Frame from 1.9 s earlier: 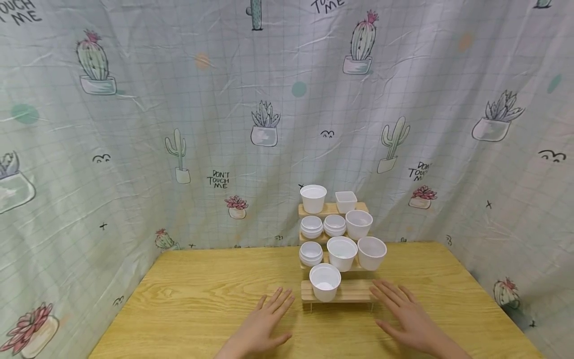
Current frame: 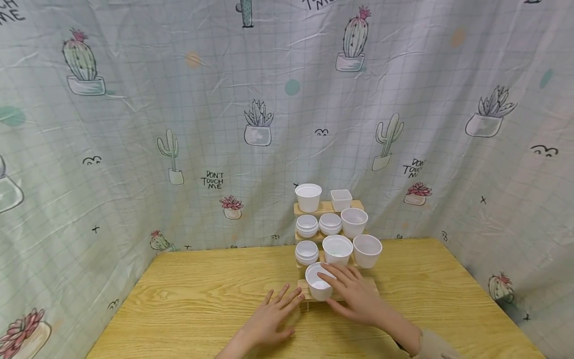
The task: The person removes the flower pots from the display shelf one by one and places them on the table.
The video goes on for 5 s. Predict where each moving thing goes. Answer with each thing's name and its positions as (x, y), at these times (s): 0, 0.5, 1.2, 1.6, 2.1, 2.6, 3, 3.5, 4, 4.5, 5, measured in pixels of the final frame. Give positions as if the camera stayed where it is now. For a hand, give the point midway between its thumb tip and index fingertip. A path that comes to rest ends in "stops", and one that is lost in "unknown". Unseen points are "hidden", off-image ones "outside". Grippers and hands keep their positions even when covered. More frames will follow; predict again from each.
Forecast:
white round flower pot: (320, 281) (319, 282) (319, 283) (320, 283) (320, 283) (320, 283) (321, 284) (322, 284) (324, 286) (327, 287) (334, 290)
right hand: (320, 288) (310, 288) (306, 290) unknown

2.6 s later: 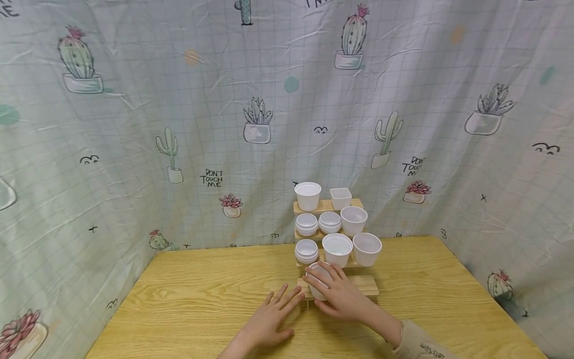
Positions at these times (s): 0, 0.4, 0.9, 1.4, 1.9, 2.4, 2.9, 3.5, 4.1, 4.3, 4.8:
white round flower pot: (319, 281) (320, 282) (321, 283) (323, 284) (326, 286) (334, 288) (342, 289) (350, 292) (358, 295) (360, 296) (365, 297)
right hand: (307, 291) (309, 292) (308, 291) (308, 290) (311, 292) (318, 295) (330, 292) (338, 296) (347, 297) (349, 297) (353, 297)

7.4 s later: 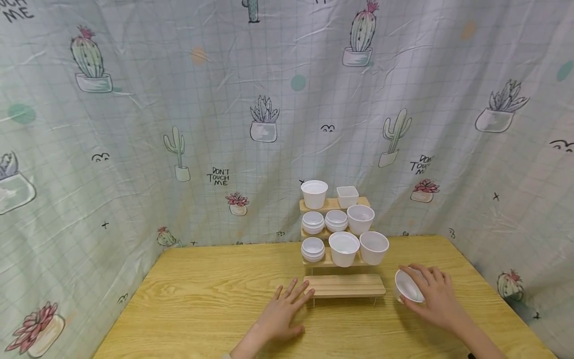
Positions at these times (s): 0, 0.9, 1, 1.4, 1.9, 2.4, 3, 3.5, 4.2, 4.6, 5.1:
white round flower pot: (411, 286) (414, 274) (414, 271) (416, 263) (413, 258) (409, 255) (406, 253) (405, 254) (400, 252) stops
right hand: (399, 285) (402, 269) (403, 267) (404, 260) (403, 254) (400, 249) (397, 247) (397, 247) (393, 246) stops

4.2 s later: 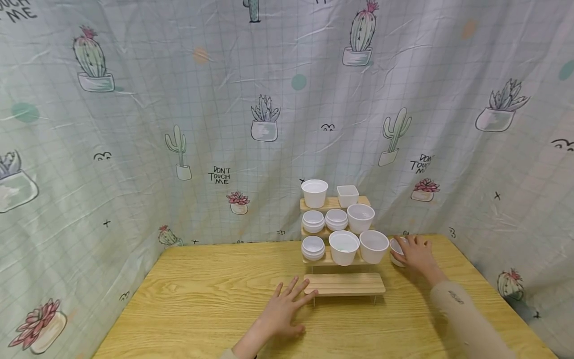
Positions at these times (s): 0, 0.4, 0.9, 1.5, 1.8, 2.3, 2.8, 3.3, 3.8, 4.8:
right hand: (393, 245) (392, 245) (393, 245) (397, 247) (397, 248) (393, 251) (391, 254) (389, 259) stops

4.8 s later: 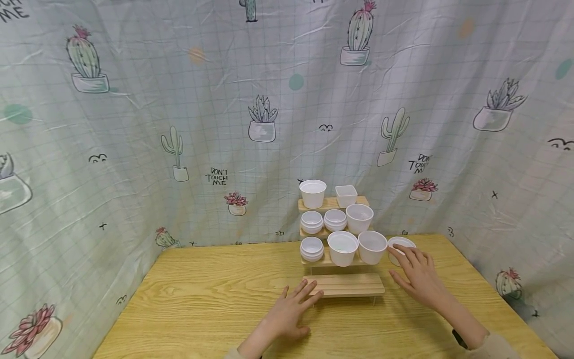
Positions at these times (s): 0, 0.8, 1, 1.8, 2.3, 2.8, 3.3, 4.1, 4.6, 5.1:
white round flower pot: (372, 246) (372, 246) (372, 246) (372, 247) (371, 247) (372, 246) (372, 246) (374, 247) (379, 250) (384, 252)
right hand: (387, 261) (371, 253) (367, 251) (360, 249) (358, 248) (358, 248) (359, 247) (360, 248) (365, 250) (371, 253)

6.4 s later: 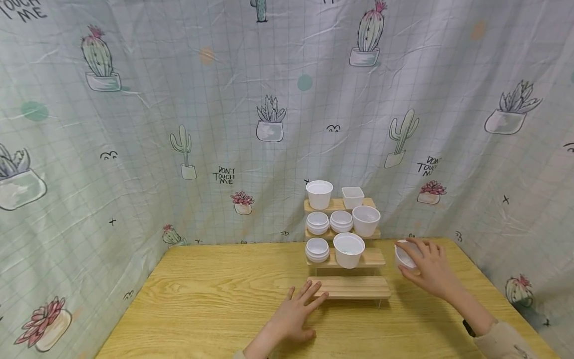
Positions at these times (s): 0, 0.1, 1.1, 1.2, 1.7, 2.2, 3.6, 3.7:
white round flower pot: (407, 255) (407, 256) (428, 255) (429, 254) (433, 252) (439, 252) stops
right hand: (395, 256) (397, 256) (416, 254) (418, 254) (423, 250) (430, 250) stops

